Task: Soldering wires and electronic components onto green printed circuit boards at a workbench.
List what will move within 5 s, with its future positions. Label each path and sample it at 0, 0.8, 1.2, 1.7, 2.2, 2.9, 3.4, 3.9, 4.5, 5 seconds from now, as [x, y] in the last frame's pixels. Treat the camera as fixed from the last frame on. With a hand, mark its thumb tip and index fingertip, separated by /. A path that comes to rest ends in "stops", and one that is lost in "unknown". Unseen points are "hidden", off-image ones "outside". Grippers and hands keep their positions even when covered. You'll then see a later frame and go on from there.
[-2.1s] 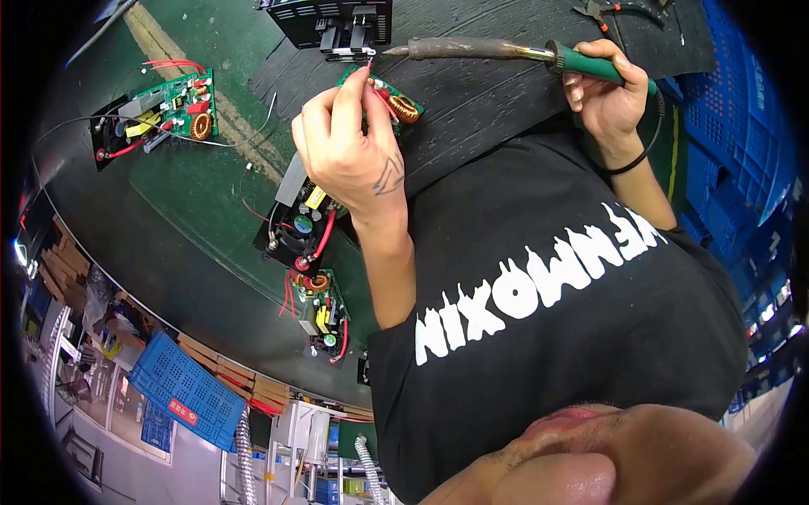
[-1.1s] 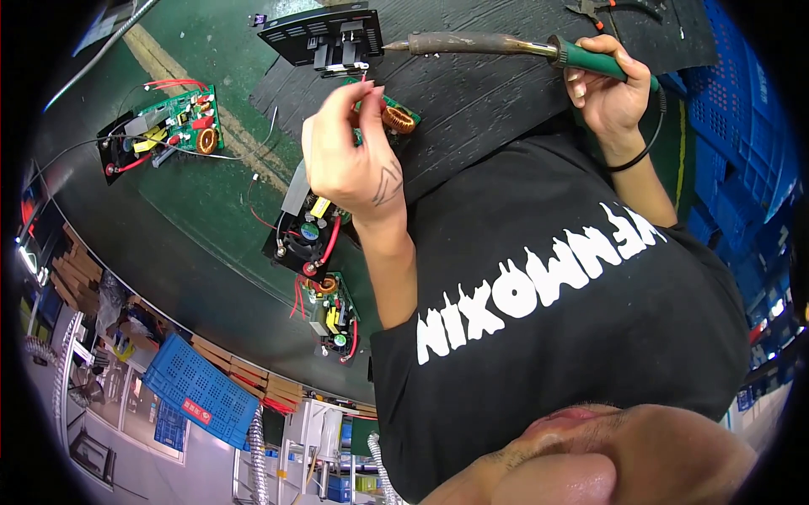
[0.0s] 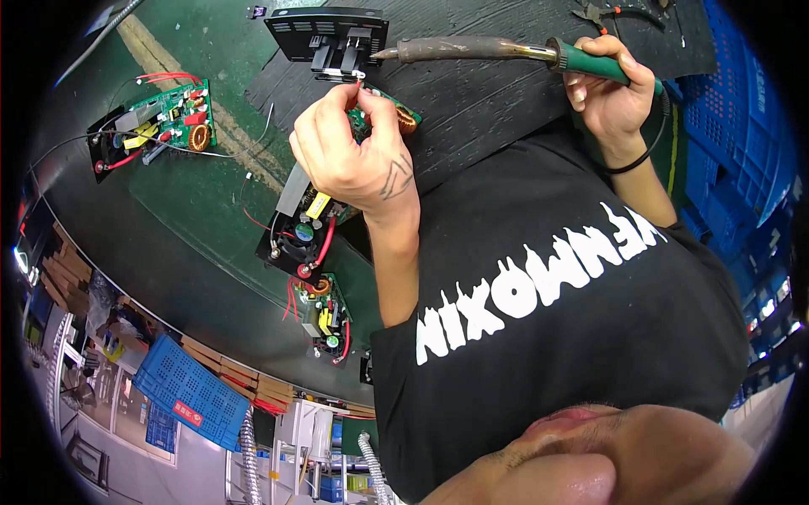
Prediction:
green-handled soldering iron: [536, 53] [523, 58] [520, 57] [519, 58] [518, 60] [520, 60] [528, 56] [531, 55] [540, 55] [564, 46]
green circuit board with fan and red wires: [321, 193] [322, 195] [323, 196] hidden hidden [322, 196] [321, 197] [319, 199] [315, 203] [347, 155]
right hand: [631, 59]/[591, 47] [621, 58]/[579, 49] [619, 57]/[576, 48] [615, 56]/[575, 51] [611, 63]/[572, 52] [618, 65]/[573, 52] [624, 62]/[582, 49] [627, 64]/[585, 50] [638, 67]/[596, 52] [649, 65]/[616, 47]

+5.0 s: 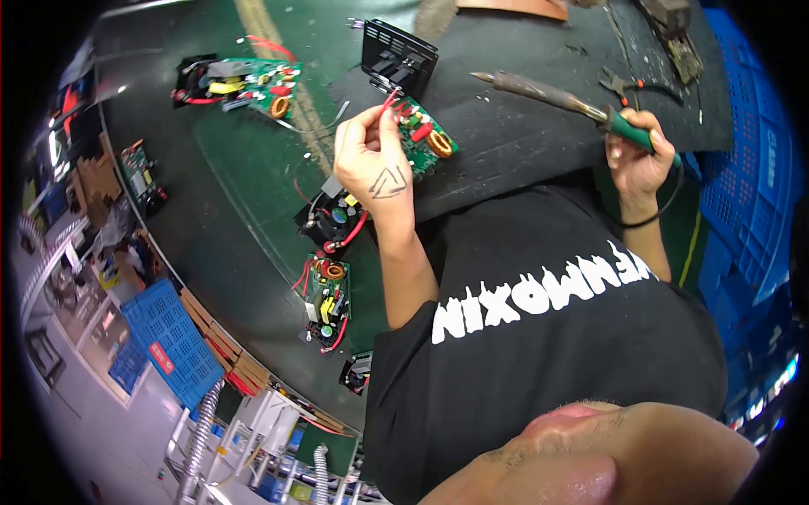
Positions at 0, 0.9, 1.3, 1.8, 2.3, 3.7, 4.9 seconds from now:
green-handled soldering iron: [588, 111] [561, 79] [517, 66] [467, 57] [454, 63] [630, 123] [646, 119]
green circuit board with fan and red wires: [398, 154] [227, 276] [229, 297] [217, 325] [217, 325] hidden hidden
black socket end panel: [398, 57] [195, 294] [247, 327] [243, 336] [243, 336] hidden hidden
green circuit board with fan and red wires: [142, 177] [142, 177] [142, 177] [150, 215] [164, 217] [343, 204] [382, 163]
left hand: [384, 113]/[381, 111] [204, 292]/[207, 295] [234, 316]/[237, 320] [164, 234]/[160, 238] [185, 231]/[174, 243] [253, 272]/[257, 225] unknown
right hand: [658, 133]/[631, 116] [645, 102]/[610, 84] [608, 77]/[569, 63] [532, 38]/[501, 38] [524, 40]/[494, 41] [694, 168]/[670, 141] [703, 162]/[679, 141]

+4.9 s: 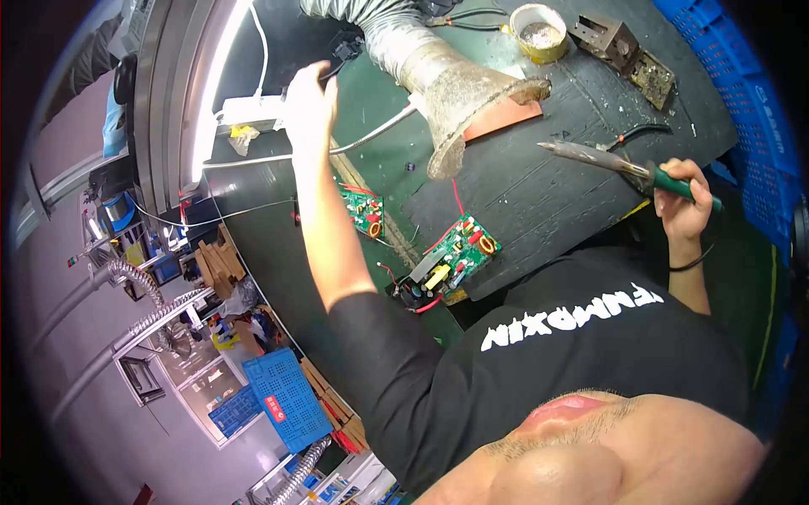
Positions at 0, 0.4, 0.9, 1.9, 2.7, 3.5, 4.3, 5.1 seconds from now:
green-handled soldering iron: [635, 169] [664, 161] [646, 157] [624, 189] [619, 192] [594, 202] [584, 203] [574, 202]
black socket end panel: [341, 53] [334, 77] [379, 233] [466, 207] [454, 189] stops
silver solder wire: [389, 246] [389, 246] [389, 246] [389, 246] [400, 252] [421, 251] stops
left hand: [333, 78]/[324, 66] [322, 75]/[309, 77] [365, 231]/[363, 221] [448, 200]/[452, 192] [401, 235]/[399, 226] [478, 238]/[474, 231] stops
right hand: [699, 181]/[671, 173] [720, 188]/[697, 171] [708, 173]/[680, 158] [690, 209]/[661, 191] [681, 208]/[650, 190] [659, 208]/[627, 198] [645, 204]/[617, 197] [633, 198]/[605, 193]

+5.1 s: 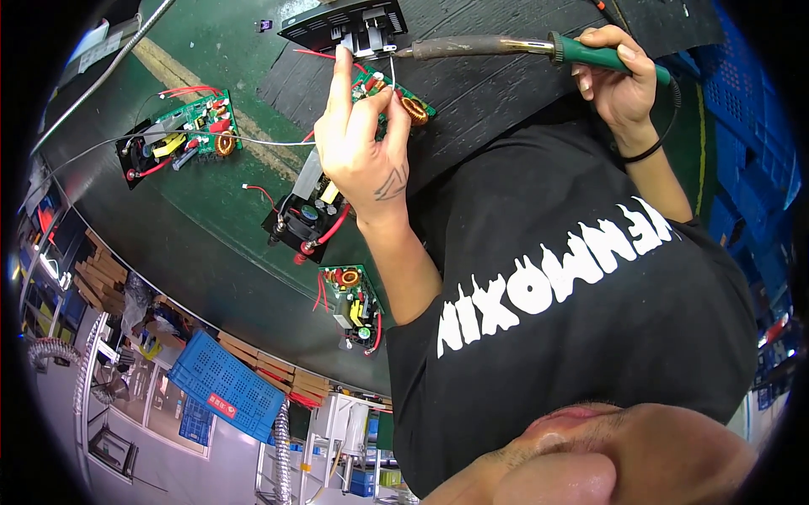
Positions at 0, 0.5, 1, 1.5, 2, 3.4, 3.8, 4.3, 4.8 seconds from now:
green-handled soldering iron: [537, 47] [538, 48] [537, 48] [536, 44] [536, 47] [535, 47] [536, 46] [538, 47] [665, 25]
right hand: [630, 52]/[588, 39] [631, 54]/[590, 40] [629, 54]/[588, 40] [630, 52]/[589, 37] [629, 52]/[588, 39] [630, 54]/[588, 39] [627, 53]/[585, 40] [633, 57]/[591, 42] [724, 74]/[699, 45]

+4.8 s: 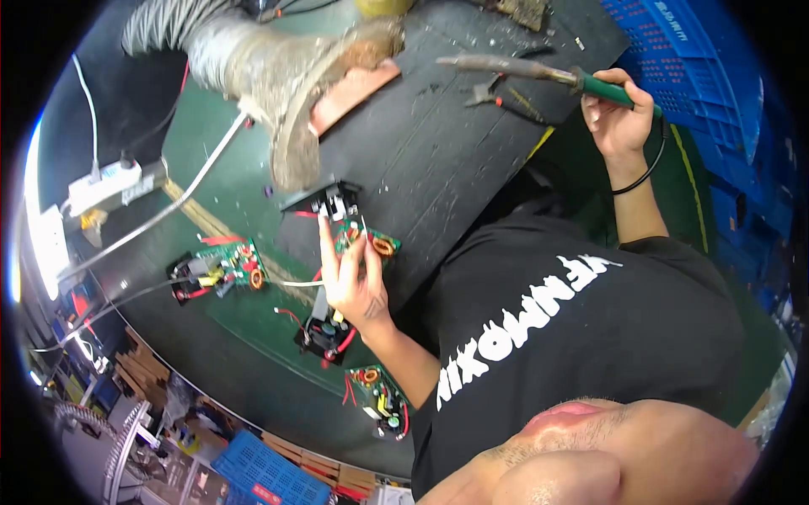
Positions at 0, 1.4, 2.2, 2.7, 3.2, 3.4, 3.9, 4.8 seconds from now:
green-handled soldering iron: [562, 76] [608, 37] [607, 50] [613, 59] [634, 68] [635, 31] [599, 29] [616, 28]
right hand: [630, 84]/[596, 75] [662, 57]/[648, 42] [672, 103]/[663, 93] [679, 111]/[680, 103] [699, 131]/[688, 113] [697, 63]/[669, 40] [651, 43]/[626, 31] [680, 53]/[654, 35]

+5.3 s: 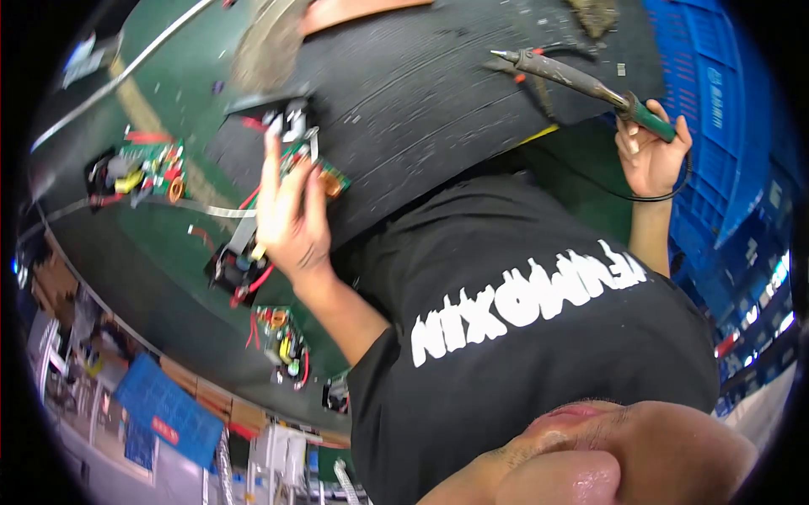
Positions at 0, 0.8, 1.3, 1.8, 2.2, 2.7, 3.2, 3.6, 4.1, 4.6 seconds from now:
green-handled soldering iron: [613, 98] [474, 122] [466, 122] [464, 121] [463, 120] [461, 119] [462, 118] [475, 113] [480, 113] hidden
right hand: [678, 115]/[645, 96] [569, 126]/[514, 109] [560, 120]/[506, 107] unknown

